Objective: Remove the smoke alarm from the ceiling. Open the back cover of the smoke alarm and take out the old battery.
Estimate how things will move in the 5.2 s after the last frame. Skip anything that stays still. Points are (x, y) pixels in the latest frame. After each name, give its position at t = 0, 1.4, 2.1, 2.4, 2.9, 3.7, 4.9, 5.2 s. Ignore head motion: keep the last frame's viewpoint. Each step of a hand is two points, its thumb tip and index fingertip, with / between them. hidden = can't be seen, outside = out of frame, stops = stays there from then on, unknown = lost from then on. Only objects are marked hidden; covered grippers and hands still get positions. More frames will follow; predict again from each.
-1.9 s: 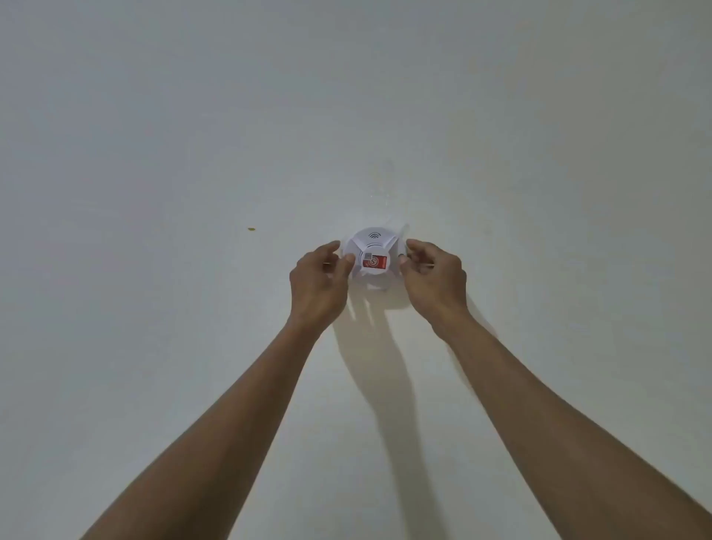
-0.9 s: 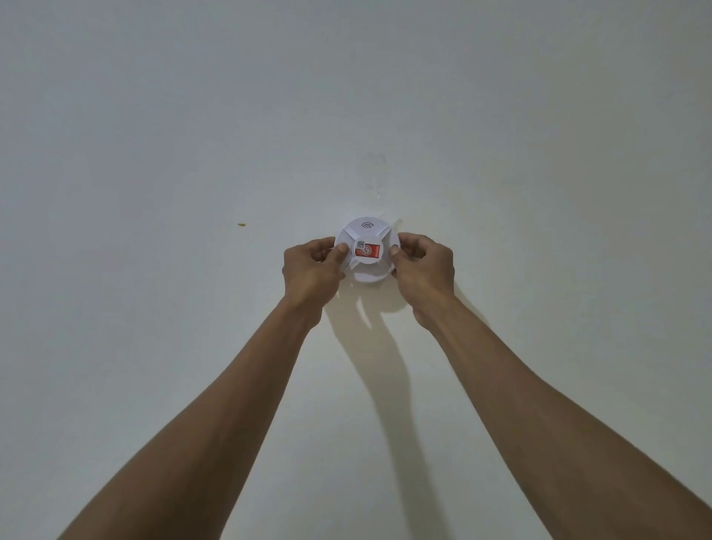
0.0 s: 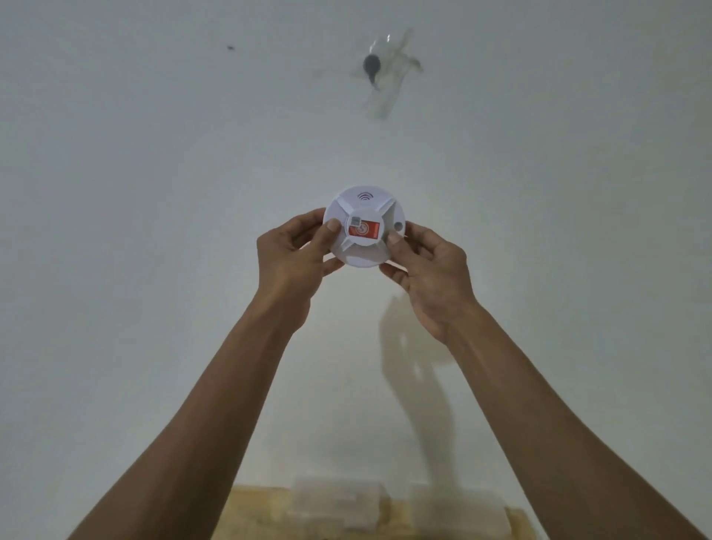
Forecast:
round white smoke alarm: (365, 226) outside outside outside outside outside outside outside
left hand: (334, 224)/(332, 213) outside outside outside outside outside outside outside
right hand: (391, 234)/(391, 226) outside outside outside outside outside outside outside

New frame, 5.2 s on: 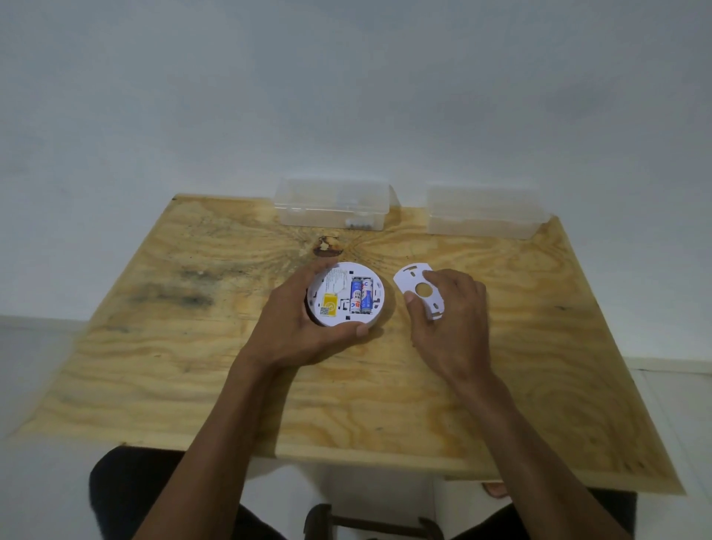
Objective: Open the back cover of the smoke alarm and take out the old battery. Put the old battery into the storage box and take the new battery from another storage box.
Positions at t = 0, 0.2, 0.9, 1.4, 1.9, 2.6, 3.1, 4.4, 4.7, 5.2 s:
white back cover plate: (421, 289) (425, 289) (439, 288) stops
blue battery: (356, 295) (356, 295) hidden hidden (399, 259) (390, 274) (399, 271) hidden hidden hidden
left hand: (367, 328)/(342, 263) (366, 326)/(347, 263) (368, 325)/(341, 263) (368, 324)/(354, 263) (366, 325)/(344, 262) (371, 324)/(344, 262) (365, 325)/(347, 264) (443, 232)/(439, 198) (445, 232)/(439, 198) (451, 227)/(441, 192)
right hand: (411, 297)/(426, 277) (372, 294)/(372, 276) (371, 309)/(358, 295) (355, 292)/(351, 279) (388, 261)/(368, 259) (361, 272)/(368, 279) (383, 262)/(373, 255) (532, 205)/(512, 226) (526, 209)/(511, 228) (473, 199)/(458, 219)

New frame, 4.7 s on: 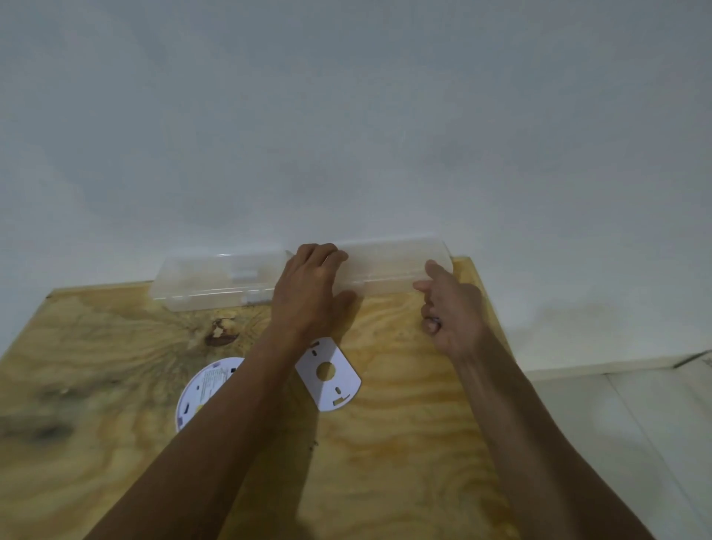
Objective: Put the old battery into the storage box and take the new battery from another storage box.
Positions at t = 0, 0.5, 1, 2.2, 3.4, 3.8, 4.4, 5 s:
blue battery: hidden hidden (381, 235) (378, 266) stops
clear plastic storage box: (217, 281) (217, 281) (217, 281) (217, 281) (217, 281) (218, 282) (234, 279) (230, 279)
left hand: (349, 296)/(340, 259) (352, 292)/(339, 253) (356, 295)/(337, 219) (342, 290)/(340, 249) (352, 285)/(354, 274) (254, 291)/(256, 260) (185, 311)/(177, 277) (182, 309)/(177, 272)
right hand: (425, 264)/(414, 284) (366, 262)/(354, 285) (349, 248)/(359, 247) (411, 252)/(412, 228) (427, 279)/(422, 266) (293, 303)/(297, 293) (246, 283)/(245, 304) (191, 297)/(184, 304)

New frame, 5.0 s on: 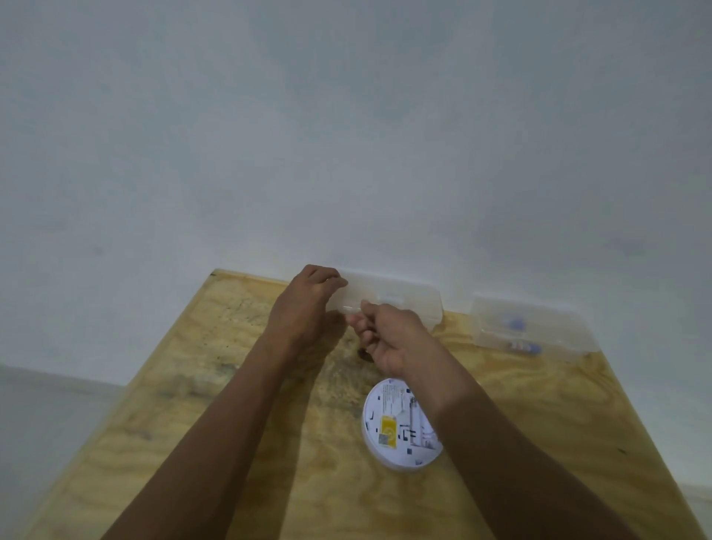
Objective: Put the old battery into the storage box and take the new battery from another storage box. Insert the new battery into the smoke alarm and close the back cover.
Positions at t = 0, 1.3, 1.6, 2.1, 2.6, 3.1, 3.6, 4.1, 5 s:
white battery: hidden hidden hidden hidden hidden hidden (507, 389) (483, 396) (431, 424)
white battery: hidden hidden hidden hidden hidden hidden (516, 392) (501, 407) (476, 419)
left hand: (338, 318)/(340, 284) (340, 319)/(343, 249) (342, 319)/(342, 250) (339, 322)/(339, 251) (353, 314)/(344, 291) (344, 316)/(343, 300) (355, 316)/(343, 288) (425, 427)/(404, 372) (428, 472)/(419, 386)
right hand: (360, 311)/(356, 316) (368, 295)/(382, 312) (363, 293)/(397, 321) (410, 277)/(422, 256) (411, 316)/(417, 295) (413, 316)/(419, 305) (503, 363)/(499, 365) (488, 389)/(473, 381) (430, 410)/(436, 401)

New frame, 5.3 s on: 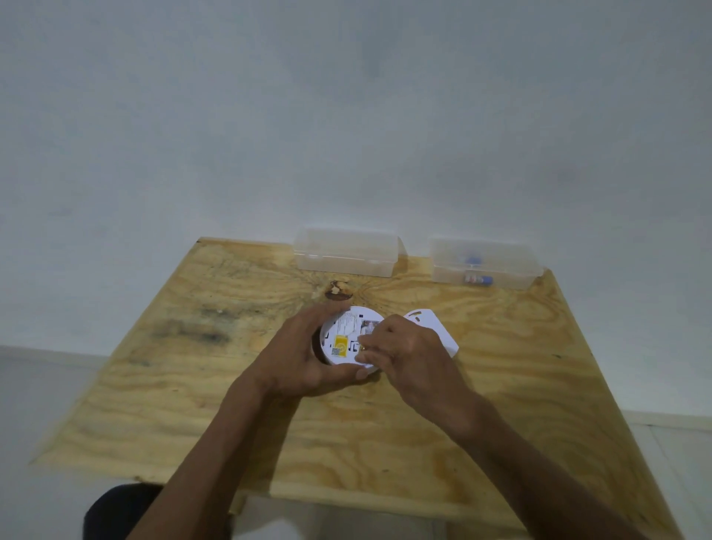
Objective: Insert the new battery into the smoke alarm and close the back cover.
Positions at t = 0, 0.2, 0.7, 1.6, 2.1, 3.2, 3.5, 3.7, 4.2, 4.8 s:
white battery: hidden hidden hidden (394, 301) hidden (373, 327) (374, 337) stops
right hand: (361, 349)/(359, 344) (360, 347)/(358, 338) (354, 338)/(358, 337) (379, 300)/(385, 294) (364, 303)/(371, 296) (359, 302)/(367, 303) (362, 314)/(368, 322) (364, 322)/(373, 322) (371, 328)/(375, 340) (416, 331)/(437, 311)

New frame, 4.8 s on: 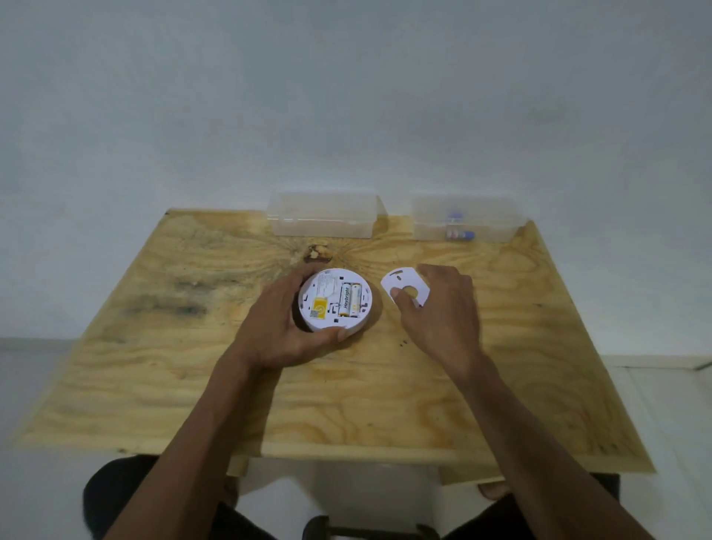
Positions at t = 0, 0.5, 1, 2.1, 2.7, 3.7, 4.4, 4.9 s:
white back cover plate: (406, 287) (404, 287) (386, 266) (321, 293) stops
right hand: (397, 289)/(418, 268) (391, 296)/(421, 279) (387, 261)/(394, 245) (326, 315)/(321, 287) (330, 312)/(324, 269) (334, 314)/(326, 272) (332, 314)/(329, 272) (332, 315)/(322, 282)

